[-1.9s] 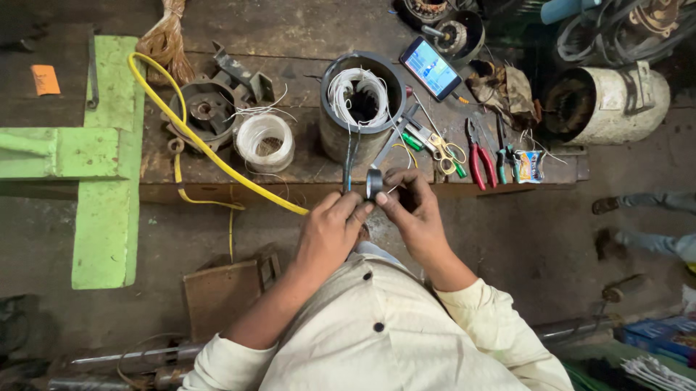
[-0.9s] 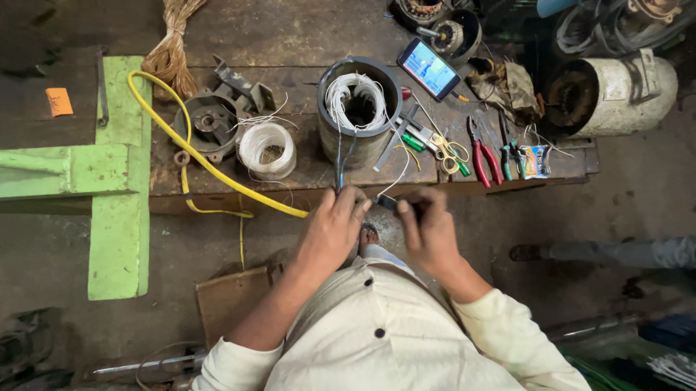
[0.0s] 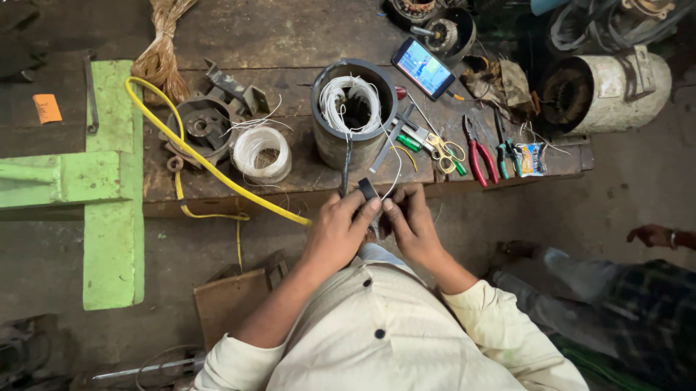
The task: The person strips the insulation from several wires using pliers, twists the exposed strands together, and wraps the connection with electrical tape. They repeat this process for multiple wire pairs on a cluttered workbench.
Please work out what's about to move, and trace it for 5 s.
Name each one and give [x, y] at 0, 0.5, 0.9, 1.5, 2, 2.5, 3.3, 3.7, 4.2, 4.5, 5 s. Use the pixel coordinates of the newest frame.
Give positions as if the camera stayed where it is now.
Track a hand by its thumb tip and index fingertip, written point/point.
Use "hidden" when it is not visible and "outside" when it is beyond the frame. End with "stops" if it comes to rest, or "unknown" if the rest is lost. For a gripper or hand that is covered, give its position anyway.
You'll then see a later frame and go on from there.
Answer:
black electrical tape roll: [369, 191] [375, 179] [391, 198] [373, 190] [387, 212] [492, 234] [479, 129] stops
grey strip of splicing tape: [412, 130] [412, 130] [412, 130] [412, 130] [412, 130] [412, 130] [412, 130] [412, 130] [412, 130] [425, 96] [454, 192]
yellow power cable: [196, 156] [189, 155] [186, 158] [195, 155] [191, 156] [198, 160] [219, 149] [213, 155] [206, 159] stops
thin white lead wire: [399, 164] [407, 159] [407, 160] [409, 166] [412, 161] [407, 150] [426, 146] [419, 147] [414, 152] stops
left hand: [377, 207]/[367, 204] [376, 201]/[363, 201] [369, 202]/[363, 195] [385, 206]/[378, 201] [390, 197]/[376, 197] [378, 184]/[378, 183] [391, 200]/[388, 180] [381, 213]/[378, 193] [355, 222]/[346, 204] [370, 221]/[364, 205] [414, 201]/[410, 202]
right hand: [387, 202]/[398, 199] [408, 189]/[418, 179] [398, 198]/[404, 193] [382, 210]/[378, 198] [390, 211]/[389, 193] [443, 222]/[433, 214] [420, 209]/[404, 196] [428, 213]/[422, 201] [401, 111]/[408, 100] [421, 110]/[424, 108] [450, 180]/[451, 174]

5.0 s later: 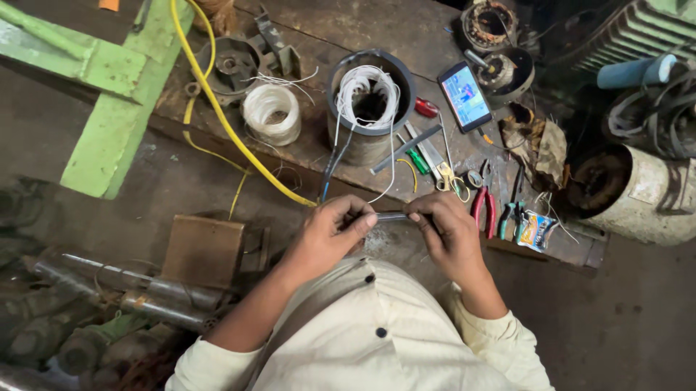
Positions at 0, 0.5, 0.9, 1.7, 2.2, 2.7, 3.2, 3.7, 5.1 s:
smartphone with lit screen: [464, 97] [464, 97] [464, 97] [464, 97] [464, 97] [464, 97] [464, 97] [464, 97] [448, 92]
grey strip of splicing tape: [391, 217] [361, 225] [362, 230] [357, 237] [361, 237] [364, 240] [365, 240] [364, 249] [347, 238]
left hand: [371, 220]/[370, 221] [364, 218]/[368, 216] [367, 220]/[370, 217] [369, 220]/[374, 216] [371, 218]/[377, 214] [371, 229]/[368, 220] [362, 234]/[358, 228] [368, 239]/[367, 226] [347, 239]/[344, 233]
right hand: [411, 215]/[413, 208] [377, 228]/[379, 213] [379, 226]/[381, 215] [378, 227]/[382, 215] [380, 224]/[385, 214] [385, 224]/[384, 221] [403, 213]/[408, 201] [380, 229]/[382, 224] [472, 112]/[473, 109]

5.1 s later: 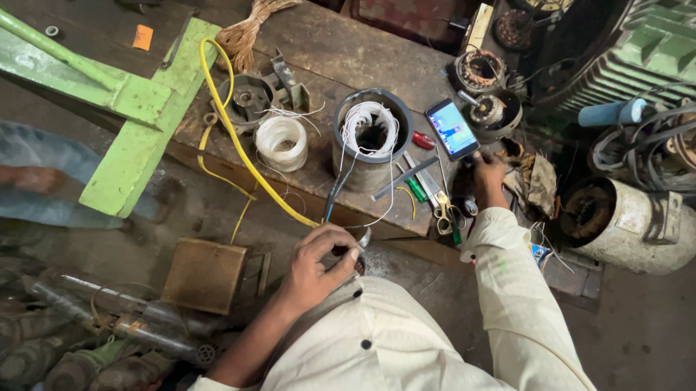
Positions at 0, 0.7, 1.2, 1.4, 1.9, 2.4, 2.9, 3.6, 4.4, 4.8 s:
smartphone with lit screen: [452, 129] [440, 129] [465, 140] [486, 156] [490, 162] [482, 164] [478, 160] [486, 159] [487, 155] [482, 157]
right hand: [474, 149]/[475, 146] [460, 142]/[465, 136] [493, 152]/[498, 147] [516, 165]/[522, 161] [521, 173]/[528, 166] [513, 171]/[528, 162] [487, 183]/[506, 144] [496, 182]/[513, 153] [492, 174]/[523, 140] [391, 253]/[395, 232]

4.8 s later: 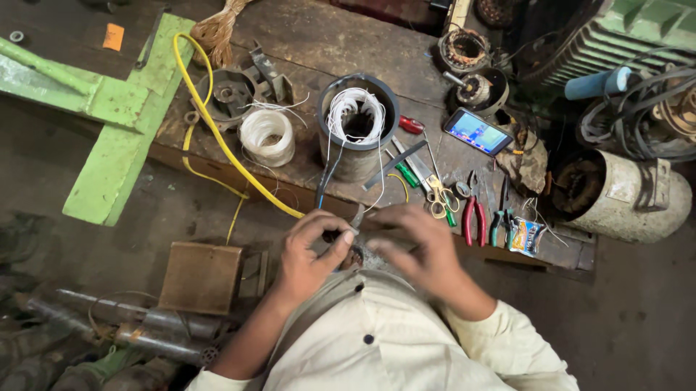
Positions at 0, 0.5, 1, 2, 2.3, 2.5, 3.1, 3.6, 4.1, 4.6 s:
grey strip of splicing tape: [357, 219] [343, 245] [328, 250] [397, 235] [388, 230] [391, 194] [368, 229] [348, 233] [337, 230] [342, 256]
thin white lead wire: [383, 185] [383, 185] [383, 185] [383, 185] [393, 188] [388, 164] [374, 170] [378, 174] [379, 177] [373, 181]
left hand: [349, 236]/[344, 229] [335, 255]/[331, 247] [320, 251]/[317, 244] [321, 245]/[323, 216] [332, 241]/[337, 228] [322, 210]/[320, 203] [322, 229]/[322, 222] [324, 228]/[327, 211] [323, 229]/[325, 219] [321, 227]/[325, 217]
right hand: [380, 242]/[382, 220] [356, 238]/[352, 230] [336, 258]/[343, 238] [403, 243]/[405, 225] [385, 224]/[387, 220] [397, 187]/[391, 184] [362, 218]/[360, 209] [345, 221]/[344, 219] [355, 223]/[359, 216] [348, 232]/[339, 222]

